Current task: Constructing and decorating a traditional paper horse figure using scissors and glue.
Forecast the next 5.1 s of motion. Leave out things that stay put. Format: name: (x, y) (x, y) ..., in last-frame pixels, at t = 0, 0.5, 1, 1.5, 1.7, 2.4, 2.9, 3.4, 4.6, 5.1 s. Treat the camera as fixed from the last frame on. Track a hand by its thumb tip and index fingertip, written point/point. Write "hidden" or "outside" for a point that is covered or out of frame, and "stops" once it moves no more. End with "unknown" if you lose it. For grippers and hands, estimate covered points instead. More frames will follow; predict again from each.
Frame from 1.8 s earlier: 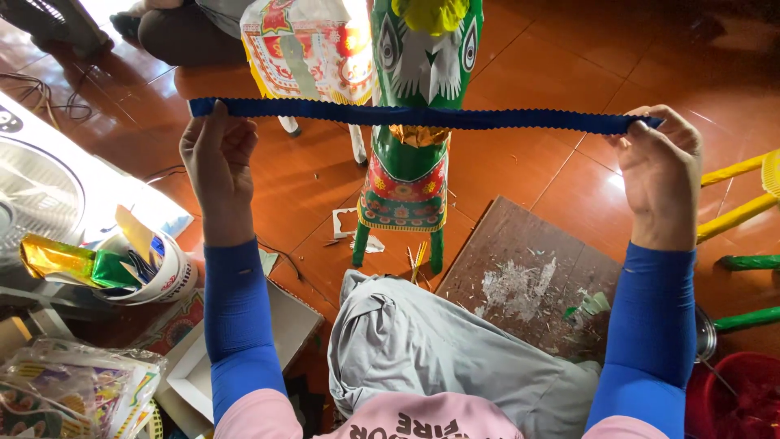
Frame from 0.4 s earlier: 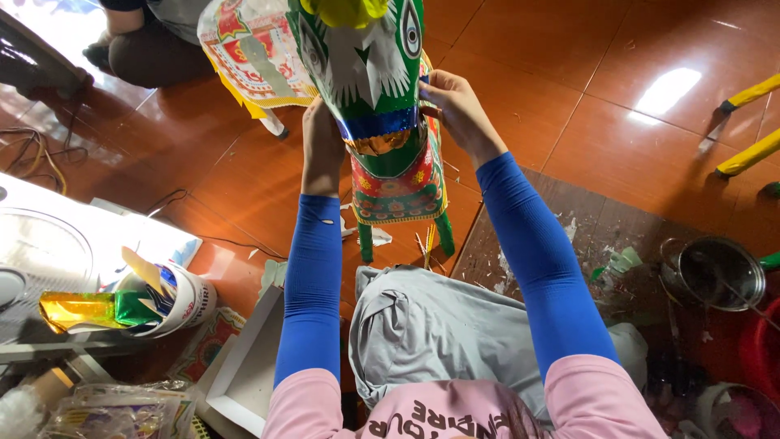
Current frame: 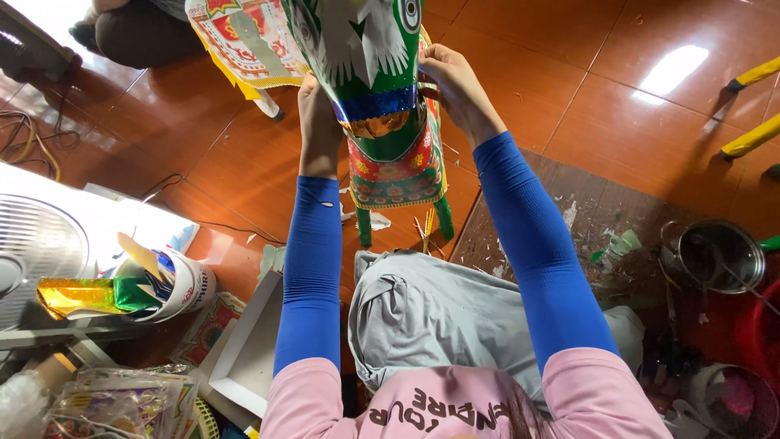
blue foil strip with zigzag edges: (377, 105) (376, 92) (384, 91) hidden hidden hidden hidden hidden hidden hidden
open white cardboard box: (253, 349) (253, 349) (253, 349) (253, 349) (253, 349) (253, 349) (248, 335) (220, 328) stops
left hand: (327, 67)/(337, 71) (315, 91)/(321, 66) (316, 102)/(331, 66) (272, 156)/(282, 137) (252, 261)/(251, 254) (310, 335)/(300, 322) (283, 308)/(284, 309) (304, 320)/(302, 316) outside outside
right hand: (417, 59)/(417, 62) (435, 70)/(425, 41) (431, 88)/(401, 79) (472, 124)/(460, 103) (491, 221)/(488, 216) (499, 258)/(504, 250) (513, 258)/(516, 255) (500, 247)/(502, 269) (490, 267)/(487, 277) (495, 265)/(494, 271)

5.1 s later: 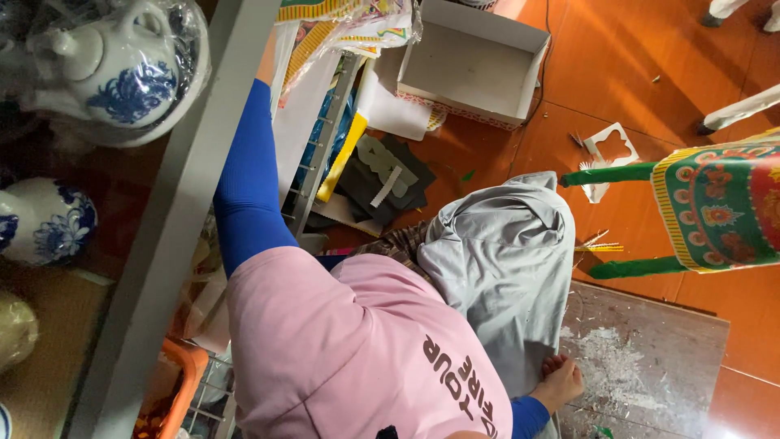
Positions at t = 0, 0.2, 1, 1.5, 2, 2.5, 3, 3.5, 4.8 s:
folded white paper sheet: hidden hidden (553, 260) (538, 304) (605, 381) (605, 375) (633, 374) (666, 289) (605, 238)
red-handled scissors: hidden hidden hidden hidden (348, 404) (348, 404) outside (478, 363) (485, 311)
left hand: (305, 15)/outside (327, 14)/outside (495, 302)/(517, 309) (540, 239)/(548, 221) (541, 303)/(554, 300) (539, 306)/(562, 308) (551, 310)/(572, 297) (568, 253)/(583, 241) (518, 227)/(532, 215)
right hand: (570, 357)/(562, 355) (570, 348)/(558, 345) (552, 324)/(534, 287) (504, 322)/(510, 310) (532, 359)/(540, 345) outside outside (461, 361)/(476, 349) (473, 311)/(470, 306)

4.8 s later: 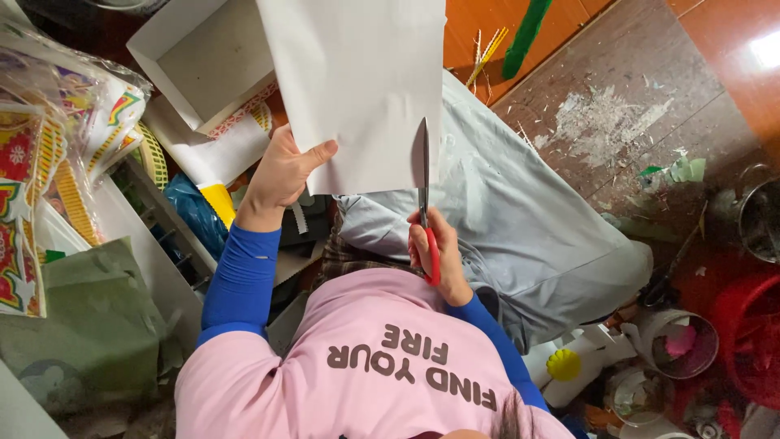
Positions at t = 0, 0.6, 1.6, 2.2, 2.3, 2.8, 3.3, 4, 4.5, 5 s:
folded white paper sheet: (360, 85) (370, 117) (355, 142) (310, 156) (303, 161) (38, 166) outside stops
red-handled scissors: (424, 213) (421, 214) (419, 153) (415, 146) (412, 147) (404, 150) (402, 166) (436, 185) (427, 204) (431, 207)
narrow white paper strip: hidden hidden hidden hidden (384, 108) (384, 108) (387, 104) (391, 99) (388, 133) (385, 155)
left hand: (336, 145)/(339, 121) (342, 174)/(348, 154) (342, 186)/(348, 171) (344, 190)/(348, 166) (343, 190)/(347, 164) (79, 160)/(62, 168) (283, 94)/(277, 80) (389, 79)/(398, 73) (394, 111)/(399, 101) (404, 144)/(401, 149)
right hand: (413, 225)/(410, 223) (413, 226)/(405, 225) (409, 156)/(403, 168) (404, 146)/(402, 164) (405, 148)/(403, 164) (401, 150)/(391, 162) (393, 167)/(385, 172) (436, 211)/(413, 190) (424, 234)/(407, 207) (457, 231)/(405, 212)

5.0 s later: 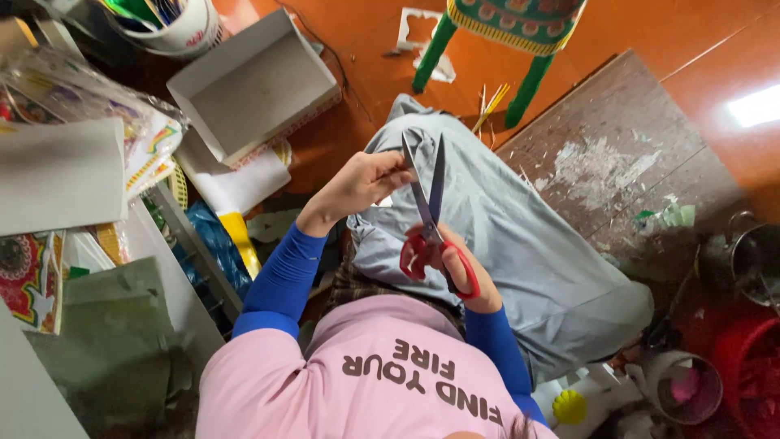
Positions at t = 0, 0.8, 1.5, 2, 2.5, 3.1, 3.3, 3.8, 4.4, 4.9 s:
red-handled scissors: (431, 229) (544, 220) (418, 233) (418, 226) (419, 224) (415, 230) (416, 226) (419, 223) (431, 224) (441, 218)
narrow white paper strip: (390, 185) (456, 231) (378, 113) (386, 117) (392, 121) (388, 142) (400, 158) (410, 179) (423, 186) (434, 206)
left hand: (408, 176)/(405, 181) (448, 237)/(451, 229) (380, 113)/(391, 99) (384, 112)/(400, 107) (384, 103)/(403, 110) (372, 88)/(391, 97) (389, 112)/(407, 119) (395, 117)/(415, 129) (419, 139)/(420, 140) (436, 159)/(438, 161)
right hand: (454, 248)/(408, 234) (498, 228)/(523, 208) (404, 257)/(410, 233) (403, 240)/(408, 231) (402, 234)/(410, 230) (399, 242)/(410, 238) (400, 234)/(412, 231) (404, 232)/(419, 235) (416, 233)/(428, 225) (426, 220)/(439, 231)

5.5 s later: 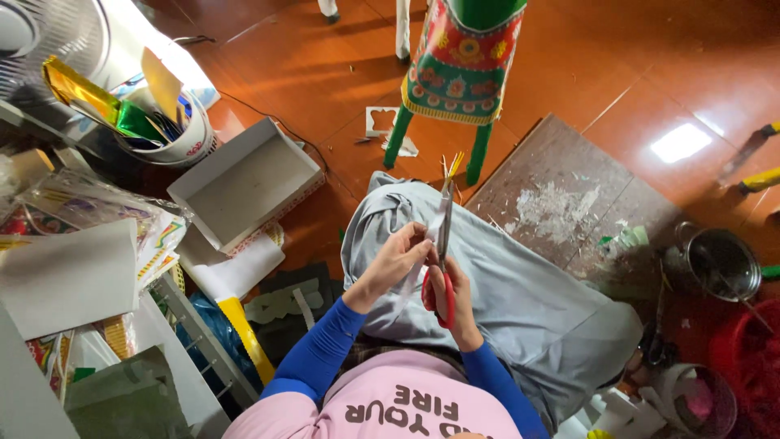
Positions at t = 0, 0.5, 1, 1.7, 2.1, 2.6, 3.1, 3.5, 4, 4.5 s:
red-handled scissors: (441, 263) (470, 251) (431, 270) stops
narrow white paper strip: (424, 250) (449, 240) (399, 170) (386, 177) (398, 187) (399, 189) (402, 189) (399, 187) (401, 189) (413, 191)
left hand: (430, 242)/(434, 239) (437, 257)/(446, 264) (393, 168)/(409, 174) (383, 164)/(396, 165) (393, 168)/(407, 173) (394, 174)/(407, 177) (398, 180)/(411, 183) (393, 181)/(413, 186) (392, 184)/(409, 192) (399, 180)/(415, 195)
right hand: (431, 266)/(427, 261) (462, 261)/(456, 250) (422, 287)/(417, 271) (410, 293)/(414, 276) (409, 287)/(412, 273) (412, 286)/(416, 273) (411, 286)/(415, 274) (409, 287)/(414, 273) (410, 285)/(421, 279) (411, 283)/(421, 274)

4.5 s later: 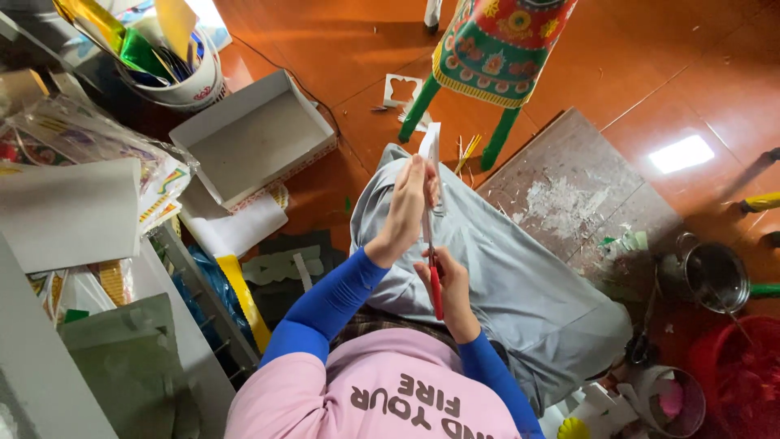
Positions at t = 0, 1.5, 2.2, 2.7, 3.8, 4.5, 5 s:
red-handled scissors: (431, 256) (436, 260) (443, 259) (445, 266) (451, 280) outside outside
narrow white paper strip: (429, 171) (433, 185) (442, 186) (450, 209) (459, 212) (426, 217) (439, 227)
left hand: (417, 158)/(430, 176) (424, 160)/(436, 180) (435, 165)/(437, 166) (445, 191)/(445, 192) (444, 184)/(440, 191) (434, 166)/(442, 162) (450, 191)/(451, 198)
right hand: (415, 265)/(425, 257) (419, 264)/(430, 258) (424, 267)/(436, 257) (427, 267)/(434, 260) (433, 292)/(456, 261) outside outside

